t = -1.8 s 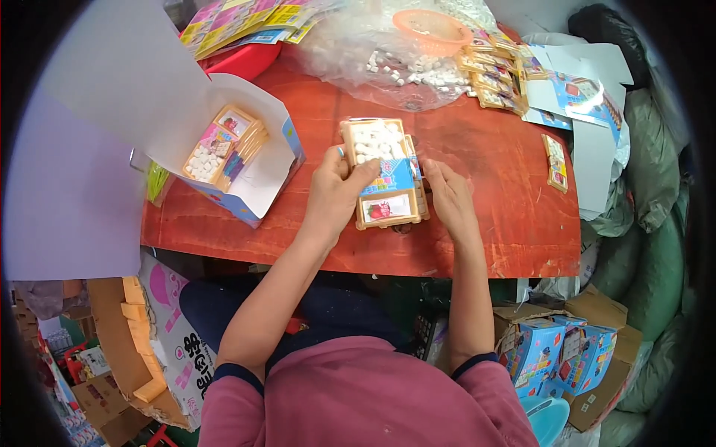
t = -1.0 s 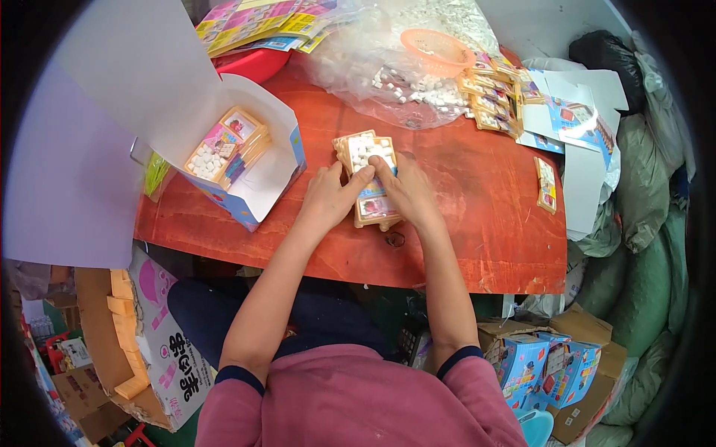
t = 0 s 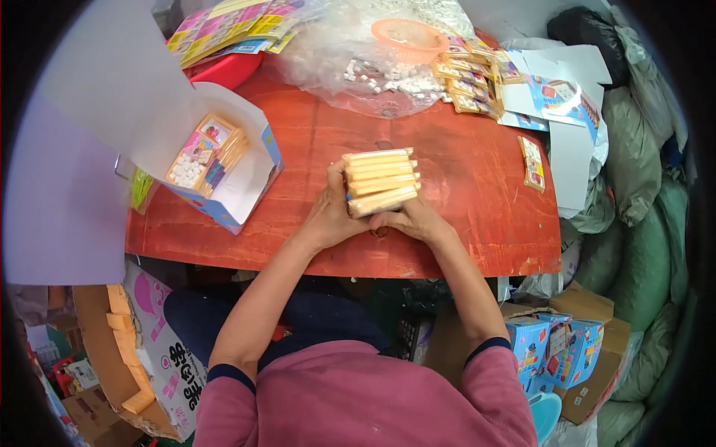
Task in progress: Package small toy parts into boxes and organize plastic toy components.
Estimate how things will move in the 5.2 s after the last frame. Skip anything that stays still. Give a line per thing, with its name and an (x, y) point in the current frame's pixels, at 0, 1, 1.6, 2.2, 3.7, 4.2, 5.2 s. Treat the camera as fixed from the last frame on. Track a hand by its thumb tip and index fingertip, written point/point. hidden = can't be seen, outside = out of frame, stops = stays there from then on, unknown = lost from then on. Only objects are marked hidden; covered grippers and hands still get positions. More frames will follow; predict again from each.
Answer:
blue and white cardboard display box: (213, 156) (213, 156) (213, 156) (213, 156) (246, 201) (259, 205) (286, 187)
stack of orange toy trays: (380, 182) (382, 190) (359, 190) (369, 206) (210, 185) (243, 193) (278, 181)
orange toy tray with yellow label: (531, 163) (449, 155) (386, 211) (373, 234) hidden hidden hidden
left hand: (380, 224)/(355, 163) (394, 201)/(369, 173) (381, 228)/(352, 172) (379, 266)/(343, 180) (280, 243)/(274, 225) (296, 237)/(291, 237) (262, 218)/(265, 205)
right hand: (368, 226)/(365, 186) (459, 190)/(473, 161) (380, 241)/(408, 165) (368, 268)/(360, 215) (245, 172)/(247, 150) (277, 192)/(274, 173) (288, 180)/(294, 170)

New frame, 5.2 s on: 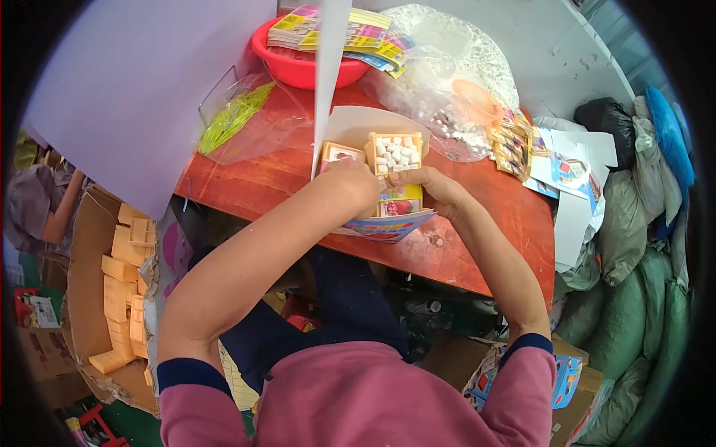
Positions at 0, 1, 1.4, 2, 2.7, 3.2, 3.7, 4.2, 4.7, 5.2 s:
blue and white cardboard display box: (375, 184) (367, 182) (354, 171) (317, 154) stops
stack of orange toy trays: (397, 173) (383, 189) (373, 177) (349, 154) stops
stack of orange toy trays with pink label: hidden hidden hidden hidden hidden (481, 173) (437, 211) (432, 204) (428, 211) (431, 223)
orange toy tray with yellow label: hidden hidden hidden hidden hidden (507, 172) (468, 187) (467, 179) (426, 210) (435, 224)
orange toy tray with pink label: hidden hidden hidden hidden hidden hidden (479, 233) (479, 233) (479, 233) (473, 205)
orange toy tray with purple label: hidden hidden hidden hidden hidden (480, 201) (467, 262) stops
left hand: (356, 202)/(354, 193) (356, 202)/(350, 201) (347, 190)/(337, 186) (413, 195)/(415, 170) (442, 256)/(445, 244) (442, 248)/(445, 239) (437, 203)/(415, 216) (429, 200)/(419, 199) (424, 189)/(424, 187) (428, 196)/(424, 197)
right hand: (389, 178)/(382, 174) (373, 185)/(373, 184) (359, 179)/(378, 194) (502, 152)/(511, 139) (501, 134)/(496, 111) (492, 201)/(490, 182) (477, 243)/(483, 209) (461, 185)/(475, 180) (480, 232)/(486, 204) (475, 225)/(490, 200)

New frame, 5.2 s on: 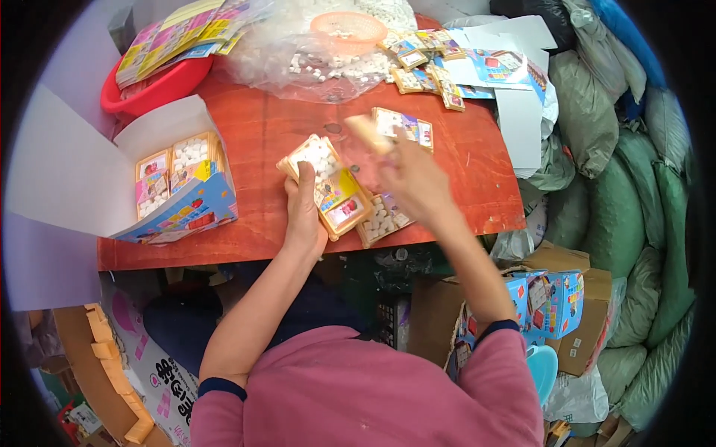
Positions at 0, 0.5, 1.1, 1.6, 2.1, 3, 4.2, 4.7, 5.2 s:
stack of orange toy trays with pink label: (327, 187) (302, 185) (319, 190) (321, 185) (314, 188) (328, 175) (317, 179) (304, 181) (312, 182)
orange toy tray with pink label: (371, 145) (299, 181) hidden hidden hidden hidden hidden hidden hidden
orange toy tray with purple label: (386, 217) (386, 212) (321, 186) (325, 184) hidden hidden hidden hidden hidden
orange toy tray with purple label: (404, 130) (404, 130) (404, 130) (397, 121) (309, 188) (321, 195) (330, 172) (389, 153) (343, 143)
left hand: (303, 161)/(313, 159) (302, 173)/(292, 158) (302, 171)/(309, 161) (316, 174)/(299, 164) (314, 183)/(289, 160) (340, 210)/(305, 156) (299, 169)/(301, 158) (282, 175)/(281, 160) (309, 175)/(289, 161)
right hand: (383, 168)/(395, 131) (406, 219)/(383, 178) (340, 197)/(355, 158) (401, 139)/(409, 112) (331, 209)/(346, 147) (324, 232)/(315, 179) (343, 161)/(332, 160) (406, 134)/(380, 136) (346, 163)/(347, 149)

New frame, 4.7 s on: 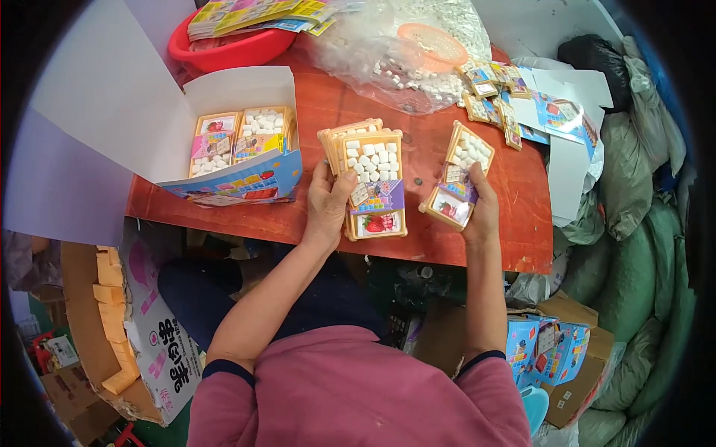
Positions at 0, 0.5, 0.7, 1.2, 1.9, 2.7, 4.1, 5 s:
stack of orange toy trays with pink label: (369, 182) (377, 185) (368, 185) (396, 189) (395, 182) (378, 156) (409, 153) (387, 172)
orange toy tray with purple label: (459, 177) (425, 157) (426, 154) hidden hidden hidden hidden hidden
left hand: (352, 171)/(348, 156) (379, 178)/(357, 158) (368, 173)/(351, 160) (377, 168)/(377, 163) (406, 152)/(366, 124) (372, 132)/(330, 128) (403, 209)/(369, 122) (390, 216)/(357, 145)
right hand: (472, 162)/(446, 156) (415, 175)/(414, 161) (418, 178)/(419, 163) (420, 163)/(411, 163) (441, 141)/(400, 141) (463, 126)/(415, 118) (385, 186)/(382, 155) (372, 214)/(375, 172)

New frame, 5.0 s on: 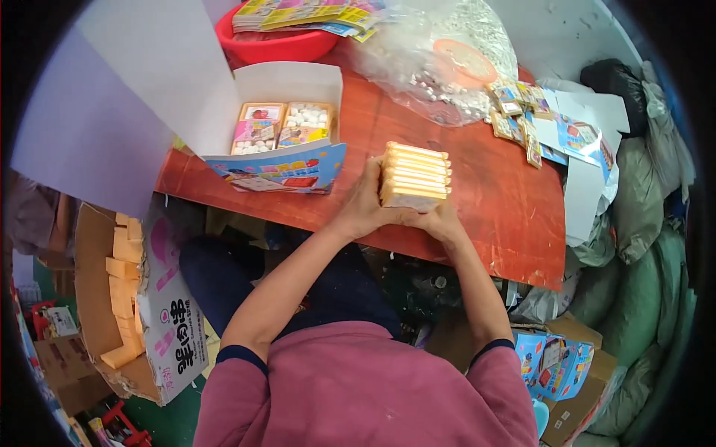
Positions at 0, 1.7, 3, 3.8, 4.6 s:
stack of orange toy trays with pink label: (415, 179) (272, 115) (247, 116) (248, 130) (225, 142)
bunch of orange toy trays: hidden hidden hidden (542, 119) (488, 118)
left hand: (415, 220)/(390, 151) (230, 131)/(236, 118) (256, 146)/(246, 149) (240, 156)/(221, 149) (455, 126)/(457, 128)
right hand: (398, 217)/(403, 178) (246, 119)/(264, 136) (252, 112)/(245, 90) (336, 91)/(337, 70) (486, 132)/(499, 127)

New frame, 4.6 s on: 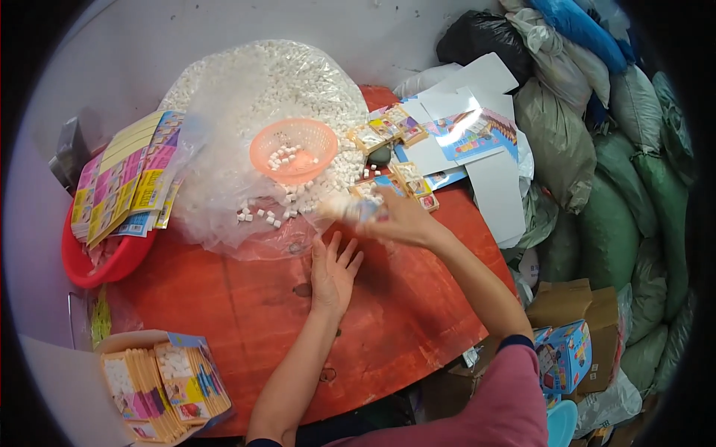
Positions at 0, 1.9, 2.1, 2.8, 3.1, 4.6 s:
bunch of orange toy trays: (356, 209) (362, 247) (363, 249) (365, 246) (359, 249) (320, 367)
orange toy tray with yellow label: (415, 186) (423, 182) (425, 181) (402, 187) (388, 209) (332, 321)
left hand: (323, 241)/(331, 229) (355, 233)/(346, 220) (361, 236)/(349, 222) (364, 230)/(350, 219) (352, 226)/(332, 219) (330, 338)/(296, 303)
right hand: (362, 222)/(377, 192) (420, 198)/(448, 168) (421, 198)/(445, 177) (411, 210)/(404, 179) (387, 235)/(396, 213) (326, 362)/(312, 309)

